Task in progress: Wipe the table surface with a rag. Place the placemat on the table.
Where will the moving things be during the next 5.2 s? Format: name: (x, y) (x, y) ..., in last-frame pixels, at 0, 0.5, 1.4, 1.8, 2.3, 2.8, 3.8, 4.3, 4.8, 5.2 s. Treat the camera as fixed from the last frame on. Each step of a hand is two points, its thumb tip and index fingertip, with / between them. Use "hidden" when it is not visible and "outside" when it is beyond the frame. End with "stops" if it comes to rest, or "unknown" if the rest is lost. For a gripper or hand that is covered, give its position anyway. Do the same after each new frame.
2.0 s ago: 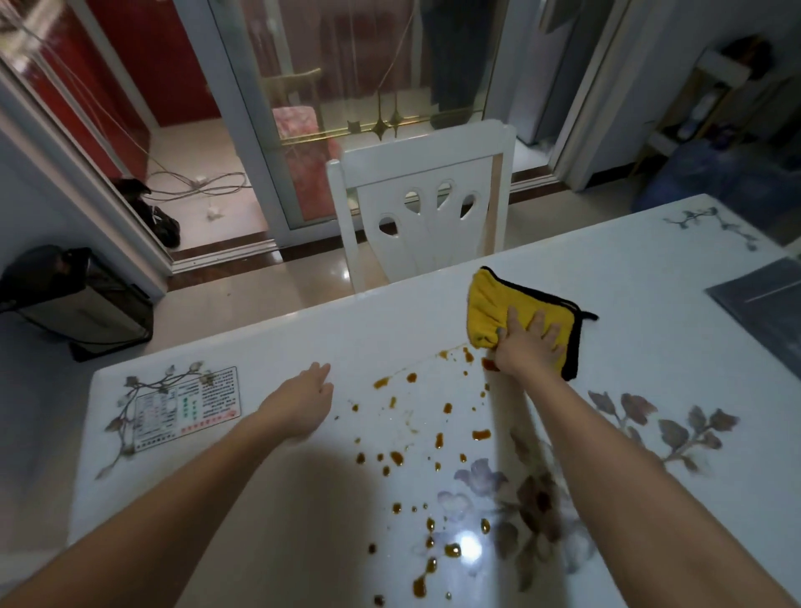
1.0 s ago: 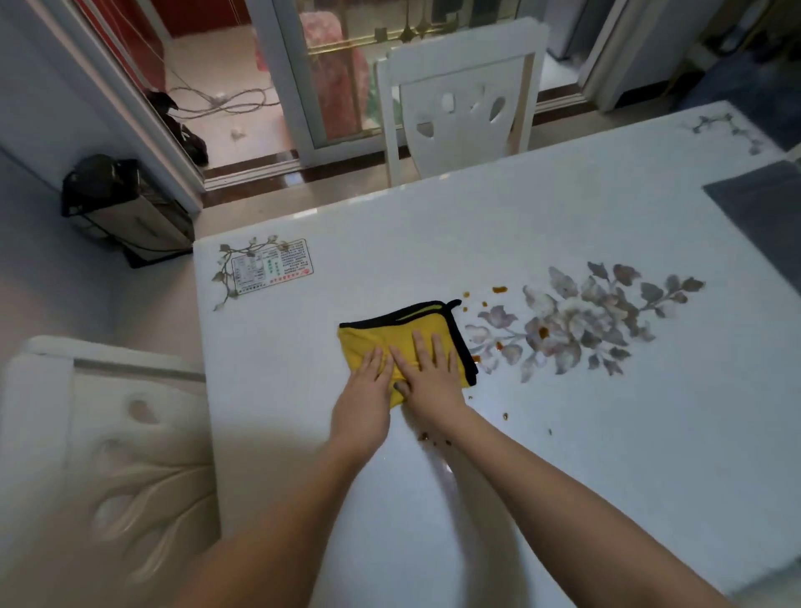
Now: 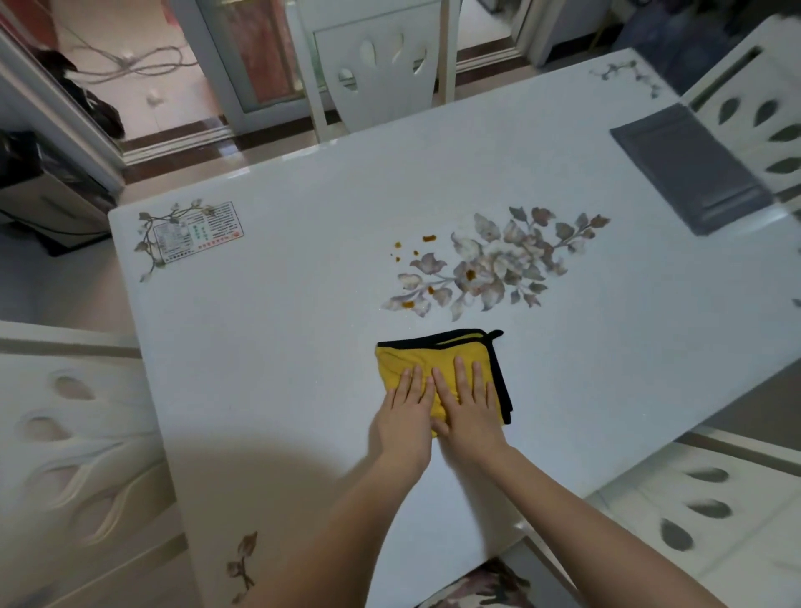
yellow rag with black trim: (442, 380) (433, 291) (508, 240) (485, 314) (361, 449) (281, 583) outside outside outside outside
left hand: (426, 412)/(429, 365) (420, 325)/(418, 276) (482, 263)/(496, 226) (454, 338)/(473, 299) (338, 496)/(342, 438) outside/(260, 570) outside outside/(239, 598) (357, 578)/(350, 520) (712, 576)/(674, 499)
right hand: (426, 413)/(439, 367) (417, 326)/(425, 279) (487, 265)/(503, 229) (459, 338)/(481, 299) (342, 489)/(357, 428) outside/(277, 559) outside/(267, 576) outside/(284, 564) (423, 581)/(435, 508) outside

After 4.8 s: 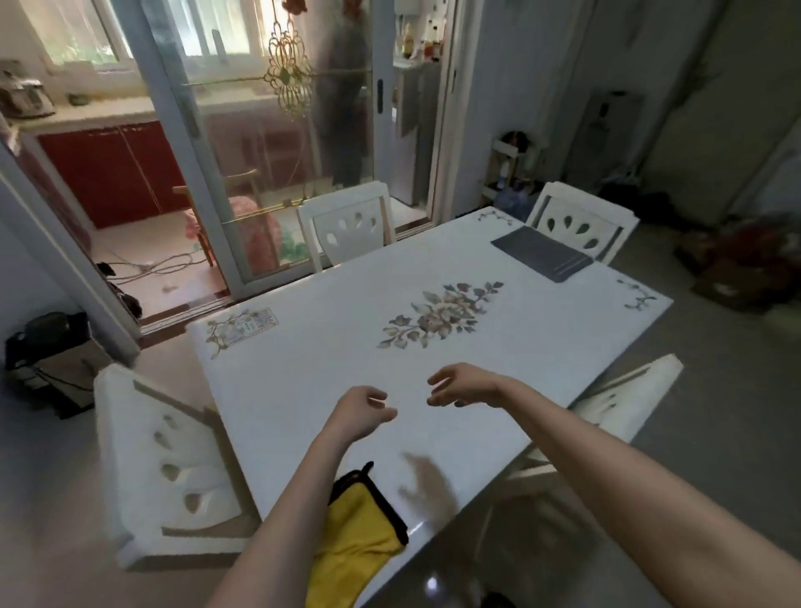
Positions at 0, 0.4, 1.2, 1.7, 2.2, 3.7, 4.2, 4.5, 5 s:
left hand: (395, 410)/(386, 399) (544, 349)/(527, 334) (747, 275)/(721, 266) (683, 235)/(665, 232) (629, 239)/(611, 240) (546, 245)/(532, 253) (543, 253)/(537, 263) (538, 257)/(536, 259) (546, 246)/(543, 245)
right hand: (429, 401)/(429, 386) (589, 340)/(581, 326) (789, 277)/(780, 267) (712, 231)/(705, 227) (645, 233)/(636, 231) (568, 245)/(561, 246) (560, 250)/(563, 249) (560, 249)/(561, 249) (567, 232)/(564, 234)

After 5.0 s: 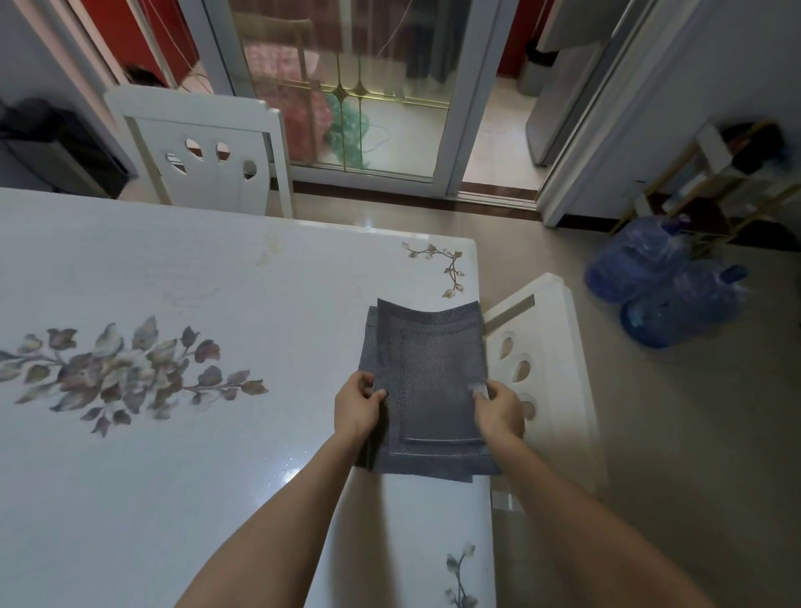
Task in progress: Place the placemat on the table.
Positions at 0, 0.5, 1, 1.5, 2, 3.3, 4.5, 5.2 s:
gray woven placemat: (429, 386) (418, 399) (313, 494) (202, 500) (83, 530) (60, 541) (85, 527) (76, 533)
left hand: (382, 392)/(376, 385) (359, 408)/(353, 403) (243, 513)/(240, 506) (126, 568)/(115, 563) outside outside (14, 607)/(8, 595) outside
right hand: (478, 390)/(476, 389) (472, 405)/(476, 399) (363, 506)/(376, 491) (246, 478)/(247, 457) (105, 485)/(102, 468) (74, 468)/(64, 467) (104, 486)/(113, 472) (99, 488)/(102, 472)

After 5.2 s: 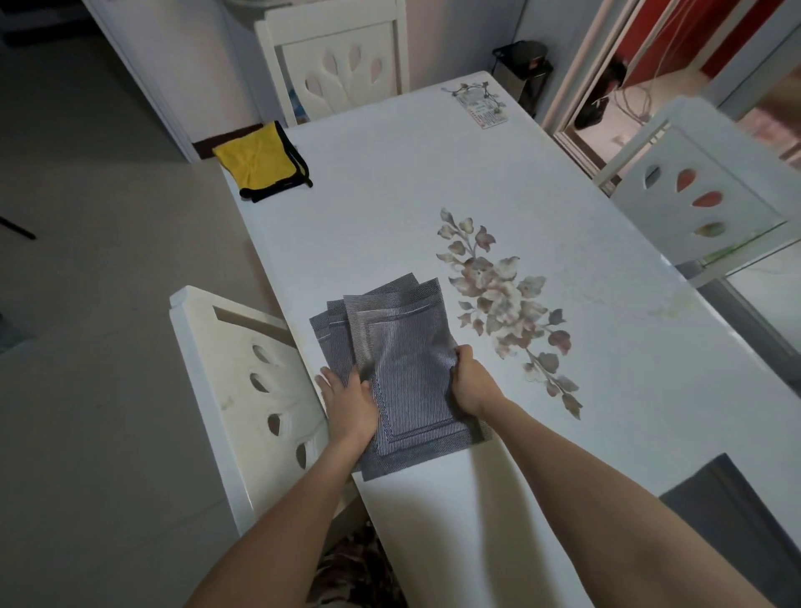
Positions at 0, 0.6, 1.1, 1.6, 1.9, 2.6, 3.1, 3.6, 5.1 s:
gray woven placemat: (407, 367) (403, 336) (523, 360) (674, 492) (735, 549) (707, 524) (689, 511) (689, 508) (347, 480)
gray woven placemat: (386, 372) (405, 347) (523, 367) (671, 494) (732, 550) (704, 526) (687, 512) (687, 510) (347, 485)
gray woven placemat: (738, 520) (738, 520) (738, 520) (738, 520) (738, 520) (715, 598) (711, 593) (719, 598) outside
left hand: (359, 380)/(350, 370) (354, 354)/(334, 356) (461, 353)/(463, 338) (607, 443)/(616, 425) (665, 491)/(683, 487) (664, 480)/(675, 470) (651, 467)/(666, 460) (653, 465)/(667, 459) (209, 483)/(212, 438)
right hand: (458, 368)/(459, 355) (468, 337)/(462, 323) (598, 383)/(601, 368) (765, 570)/(771, 556) outside outside/(726, 600) outside/(732, 607) outside/(739, 605) (495, 482)/(501, 438)

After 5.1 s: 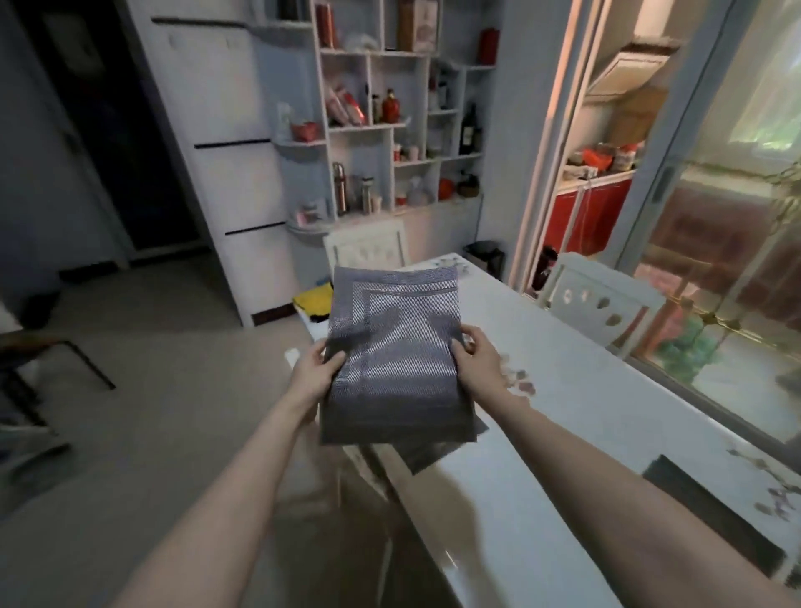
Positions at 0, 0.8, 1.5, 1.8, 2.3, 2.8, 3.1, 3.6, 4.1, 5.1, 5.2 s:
gray woven placemat: (397, 355) (108, 354) (132, 276) (179, 247) (273, 221) (347, 229) (374, 247) (379, 272) (386, 278) (388, 272) (389, 268)
gray woven placemat: (397, 357) (108, 356) (132, 278) (179, 247) (270, 219) (342, 225) (370, 244) (377, 269) stops
left hand: (344, 356)/(345, 342) (47, 364)/(51, 346) (92, 277)/(94, 270) (148, 246)/(150, 241) (254, 212)/(259, 211) (334, 217)/(341, 214) (362, 236)/(367, 237) (368, 260)/(372, 262) (375, 268)/(373, 265) (374, 264)/(372, 262) (375, 261)/(372, 256)
right hand: (453, 344)/(455, 334) (163, 331)/(166, 322) (169, 263)/(171, 261) (210, 241)/(210, 238) (294, 219)/(301, 219) (364, 234)/(371, 235) (390, 250)/(395, 249) (396, 280)/(400, 282) (401, 289)/(404, 291) (405, 280)/(406, 283) (406, 277)/(408, 280)

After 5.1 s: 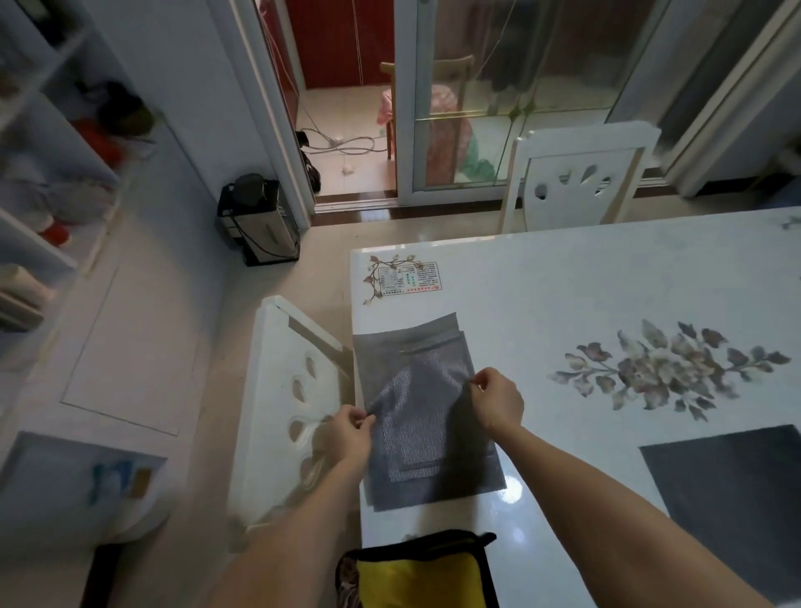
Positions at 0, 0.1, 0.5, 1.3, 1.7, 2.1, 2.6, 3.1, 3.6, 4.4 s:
gray woven placemat: (423, 401) (420, 395) (395, 358) (145, 399) outside (25, 314) (110, 185) (218, 120) (313, 97) (473, 69)
left hand: (373, 417)/(368, 419) (372, 412)/(366, 414) (329, 366)/(322, 365) (68, 433)/(53, 445) outside outside (66, 210)/(51, 207) (183, 126)/(177, 119) (279, 92)/(276, 84) (451, 57)/(452, 53)
right hand: (473, 382)/(472, 383) (472, 377)/(476, 376) (457, 328)/(458, 328) (224, 357)/(224, 358) (85, 357)/(87, 357) (102, 278)/(97, 280) (165, 163)/(158, 164) (261, 115)/(255, 115) (349, 108)/(352, 109) (501, 79)/(505, 84)

